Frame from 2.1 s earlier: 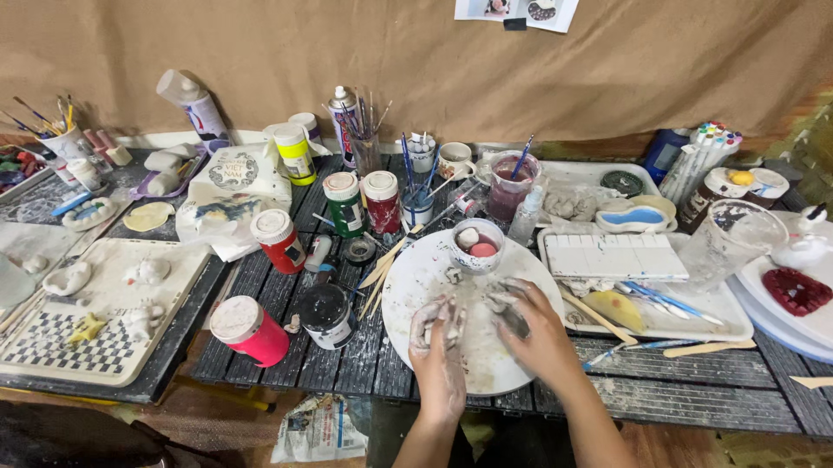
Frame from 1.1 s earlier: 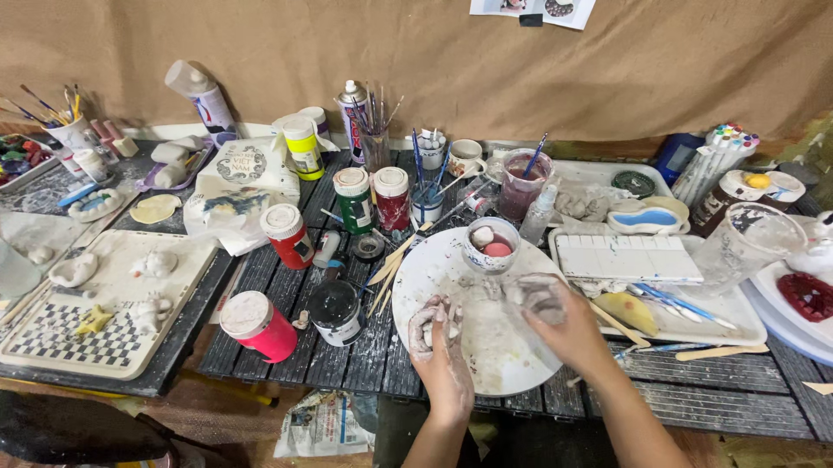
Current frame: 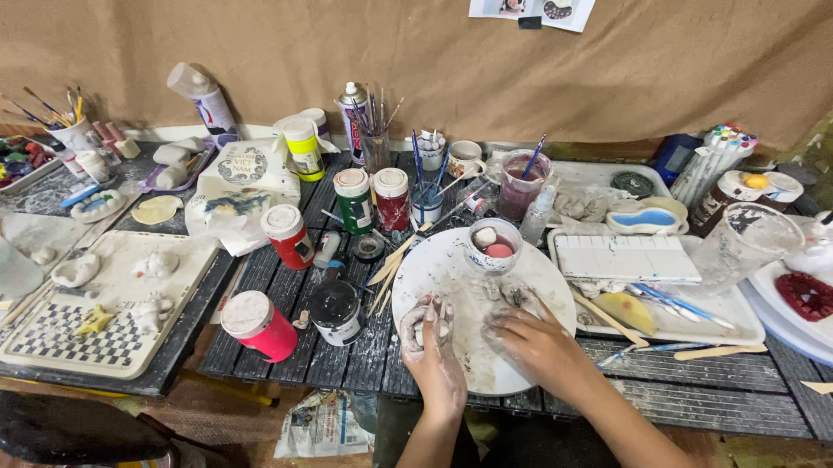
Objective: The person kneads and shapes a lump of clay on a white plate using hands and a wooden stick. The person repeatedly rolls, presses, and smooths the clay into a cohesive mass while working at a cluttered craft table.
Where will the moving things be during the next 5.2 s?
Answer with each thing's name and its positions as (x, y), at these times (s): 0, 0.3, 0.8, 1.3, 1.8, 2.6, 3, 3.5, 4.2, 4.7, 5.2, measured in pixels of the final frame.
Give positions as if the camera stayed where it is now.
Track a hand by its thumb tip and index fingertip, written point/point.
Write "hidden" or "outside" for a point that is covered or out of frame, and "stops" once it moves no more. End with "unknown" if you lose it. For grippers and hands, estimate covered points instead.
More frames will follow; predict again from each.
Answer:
lump of grey clay: (427, 328) (437, 328) (509, 323) (514, 316) (498, 320) (521, 328) (520, 320) (516, 327) (522, 333) (522, 315) (505, 321)
left hand: (431, 316)/(427, 305) (439, 317)/(437, 308) (523, 325)/(469, 276) (475, 338)/(462, 291) (500, 311)/(496, 287) (493, 321)/(448, 284) (512, 317)/(496, 279) (492, 317)/(512, 279) (488, 341)/(482, 287) (530, 342)/(495, 282) (534, 342)/(491, 276)
right hand: (507, 352)/(492, 332) (519, 323)/(518, 305) (524, 292)/(500, 287) (533, 284)/(522, 298) (536, 313)/(516, 262) (552, 296)/(532, 297) (549, 300)/(526, 305) (540, 313)/(518, 284) (544, 300)/(529, 313) (572, 306)/(529, 283) (574, 307)/(507, 282)

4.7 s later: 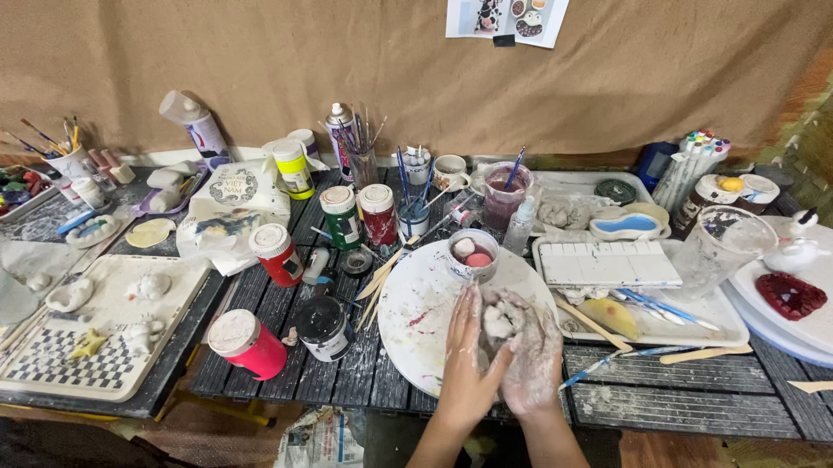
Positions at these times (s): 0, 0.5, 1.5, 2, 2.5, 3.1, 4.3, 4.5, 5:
lump of grey clay: (501, 321) (483, 327) (479, 318) (498, 329) (515, 337) (497, 338) (486, 326) stops
left hand: (509, 347)/(473, 289) (512, 347)/(468, 284) (496, 330)/(479, 286) (518, 355)/(483, 285) (499, 358)/(446, 285) (490, 334)/(486, 303) (477, 321)/(473, 303) (467, 319)/(474, 300) (476, 322)/(472, 301)
right hand: (549, 311)/(508, 289) (548, 311)/(485, 289) (508, 321)/(500, 281) (516, 320)/(498, 298) (539, 310)/(518, 314) (547, 308)/(493, 278) (492, 312)/(478, 296) (495, 310)/(482, 296) (490, 315)/(477, 300)

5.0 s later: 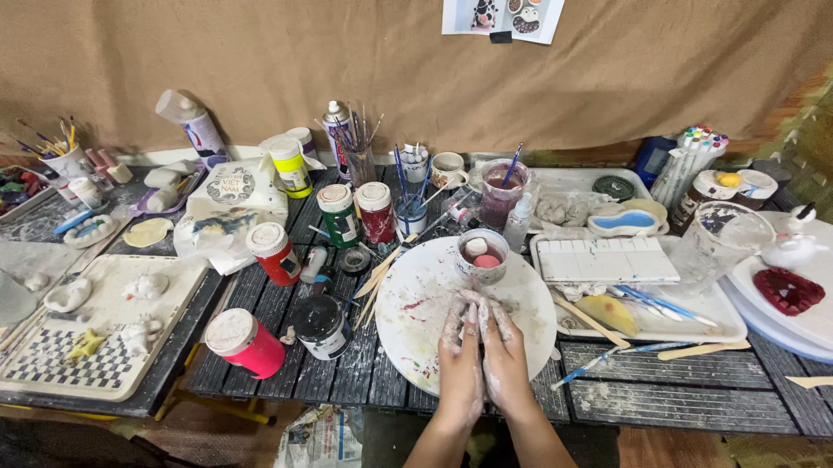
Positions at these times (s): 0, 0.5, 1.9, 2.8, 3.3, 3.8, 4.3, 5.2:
lump of grey clay: (476, 325) (486, 327) (488, 334) (469, 326) (466, 328) (464, 323) (464, 325) (442, 327)
left hand: (472, 320)/(468, 298) (451, 328)/(446, 296) (471, 317)/(493, 304) (467, 312)/(479, 298) (441, 314)/(450, 294) (443, 317)/(454, 301) (436, 313)/(460, 293) (438, 300)/(447, 314)
right hand: (487, 312)/(473, 297) (513, 305)/(483, 304) (578, 361)/(577, 274) (484, 327)/(478, 302) (478, 337)/(471, 309) (474, 346)/(464, 314) (483, 348)/(471, 310) (552, 336)/(535, 295)

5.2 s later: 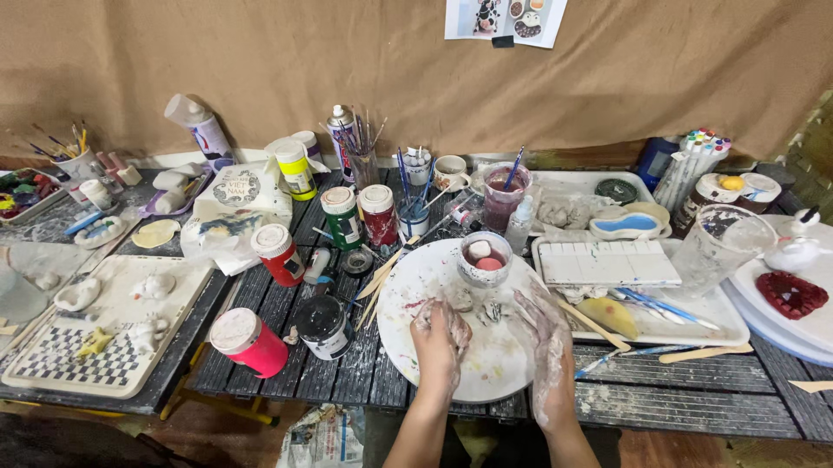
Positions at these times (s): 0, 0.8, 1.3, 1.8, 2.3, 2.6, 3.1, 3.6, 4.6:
lump of grey clay: (442, 328) (483, 333) (472, 324) (560, 306) (517, 331) (512, 335) (490, 319) (524, 319) (463, 333)
left hand: (439, 300)/(447, 315) (473, 308)/(461, 268) (469, 309)/(453, 278) (527, 371)/(532, 349) (512, 331)/(514, 305) (512, 350)/(505, 309) (468, 310)/(463, 277) (478, 364)/(483, 339) (450, 274)/(442, 244)
right hand: (551, 337)/(534, 295) (498, 314)/(471, 291) (486, 314)/(471, 295) (581, 283)/(569, 281) (534, 305)/(506, 294) (536, 309)/(518, 296) (511, 307)/(495, 293) (555, 312)/(533, 295) (478, 320)/(465, 288)

